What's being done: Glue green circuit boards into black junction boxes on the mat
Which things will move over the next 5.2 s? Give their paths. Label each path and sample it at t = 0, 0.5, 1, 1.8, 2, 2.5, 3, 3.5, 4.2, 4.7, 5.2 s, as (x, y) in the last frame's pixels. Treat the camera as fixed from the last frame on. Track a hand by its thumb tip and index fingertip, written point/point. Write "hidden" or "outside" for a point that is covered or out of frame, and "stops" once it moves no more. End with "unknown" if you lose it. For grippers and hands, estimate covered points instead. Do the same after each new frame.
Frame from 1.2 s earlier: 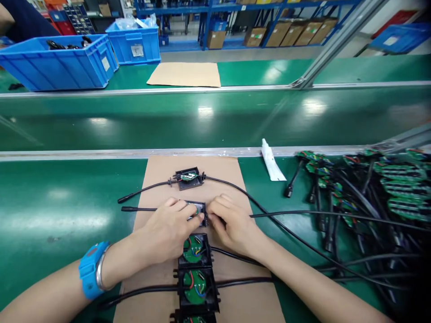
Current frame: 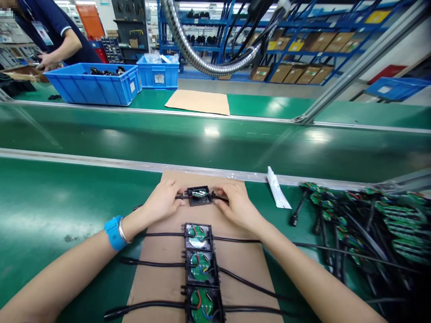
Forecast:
black junction box with wired board: (199, 196) (201, 197) (200, 195) (195, 208) (195, 207) (198, 210) (197, 208) (198, 210) (197, 209) (200, 208) (195, 208)
left hand: (182, 201)/(182, 196) (190, 193)/(187, 193) (191, 192)/(189, 192) (180, 206)/(181, 208) (179, 209)/(181, 213) (189, 213)/(192, 210) (193, 216)/(194, 221) (191, 216)/(198, 214) (184, 220)/(204, 210) (184, 216)/(204, 210) (177, 205)/(180, 204)
right hand: (220, 199)/(215, 191) (217, 194)/(218, 202) (215, 197)/(212, 199) (206, 217)/(204, 221) (206, 218)/(205, 223) (214, 223)/(202, 218) (215, 213)/(210, 216) (213, 209)/(212, 216) (211, 209)/(207, 210) (213, 210)/(206, 212) (208, 211)/(199, 206)

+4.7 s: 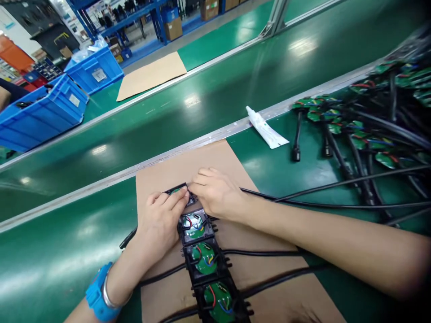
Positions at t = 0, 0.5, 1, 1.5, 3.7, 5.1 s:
black junction box with wired board: (182, 196) (175, 200) (165, 206) (173, 207) hidden hidden
black junction box with wired board: (220, 301) (220, 301) (220, 301) (224, 287) hidden hidden
left hand: (169, 213)/(189, 196) (156, 206)/(160, 203) (156, 213)/(162, 212) (167, 303)/(171, 286) outside outside
right hand: (196, 191)/(192, 196) (187, 198)/(179, 195) (170, 223)/(169, 211) (281, 300)/(242, 259) unknown

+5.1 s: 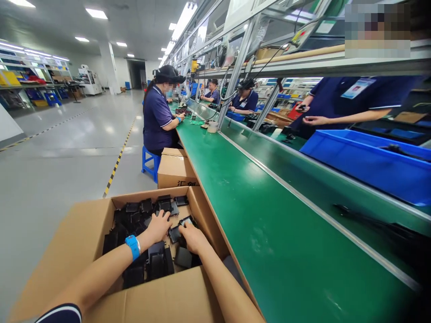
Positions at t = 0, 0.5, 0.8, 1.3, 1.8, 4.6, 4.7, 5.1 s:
black plastic junction box: hidden (151, 203) (196, 218) hidden hidden hidden hidden hidden
left hand: (172, 229)/(173, 220) (154, 197)/(155, 195) (199, 218)/(195, 207) unknown
right hand: (182, 240)/(181, 232) (178, 231)/(178, 222) outside/(284, 320) unknown

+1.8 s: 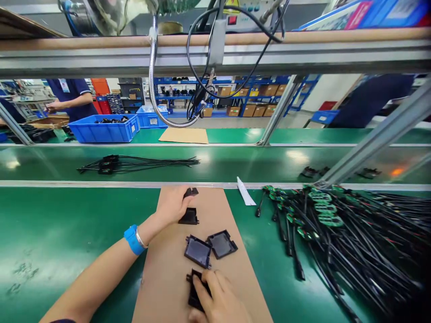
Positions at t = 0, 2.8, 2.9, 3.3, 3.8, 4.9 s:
black plastic junction box: (191, 193) (192, 209) stops
black plastic junction box: (200, 291) hidden hidden (203, 300) stops
round green circuit board with cables: hidden (350, 268) (315, 259) (237, 286) (183, 199) (157, 189)
right hand: (196, 310)/(192, 278) outside/(327, 320) outside (351, 287)/(332, 225) (425, 229)/(384, 229) (331, 228)/(366, 241)

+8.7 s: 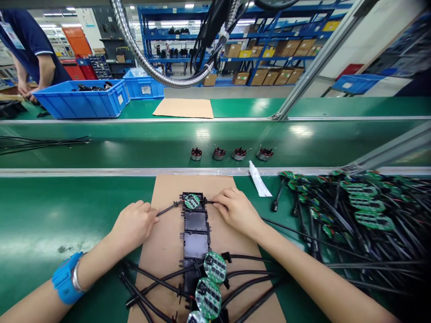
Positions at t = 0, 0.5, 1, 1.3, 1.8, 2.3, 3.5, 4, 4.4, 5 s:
round green circuit board with cables: (215, 266) (211, 265) (197, 222) (197, 222) (199, 219) (196, 222) stops
round green circuit board with cables: (208, 298) (208, 298) (208, 298) (208, 298) (208, 298) (207, 297) (197, 246) stops
round green circuit board with cables: (197, 319) (197, 319) (197, 319) (197, 319) (197, 319) (197, 319) outside (205, 309) (204, 289) (203, 278)
left hand: (155, 216)/(155, 215) (175, 265)/(179, 269) (168, 220)/(172, 223) (171, 224)/(173, 222) (170, 222)/(173, 221) (180, 265)/(180, 261) outside (180, 306)/(179, 293) (179, 284)/(179, 273) outside
right hand: (216, 204)/(214, 206) (210, 261)/(222, 254) (229, 221)/(227, 227) (231, 220)/(223, 224) (226, 221)/(222, 224) (215, 266)/(212, 256) outside outside/(222, 305) (228, 285)/(224, 285) outside

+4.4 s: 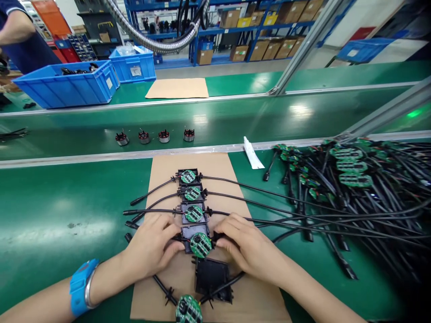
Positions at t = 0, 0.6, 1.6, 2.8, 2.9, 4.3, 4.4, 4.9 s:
round green circuit board with cables: (189, 310) (188, 318) (196, 285) (193, 268) (193, 268) hidden hidden hidden
white glue tube: (252, 154) (252, 154) (252, 154) (220, 154) (214, 151) (202, 155) (201, 156) (207, 159)
left hand: (179, 243)/(179, 235) (169, 310)/(171, 292) (171, 275)/(170, 268) (219, 169)/(216, 169) (220, 168)/(215, 171) (192, 207)/(192, 190) stops
right hand: (222, 239)/(218, 240) (236, 286)/(231, 282) (235, 283)/(230, 291) (222, 156)/(220, 166) (211, 164)/(209, 172) (182, 132)/(187, 149) (181, 133)/(186, 151) (184, 137)/(189, 154)

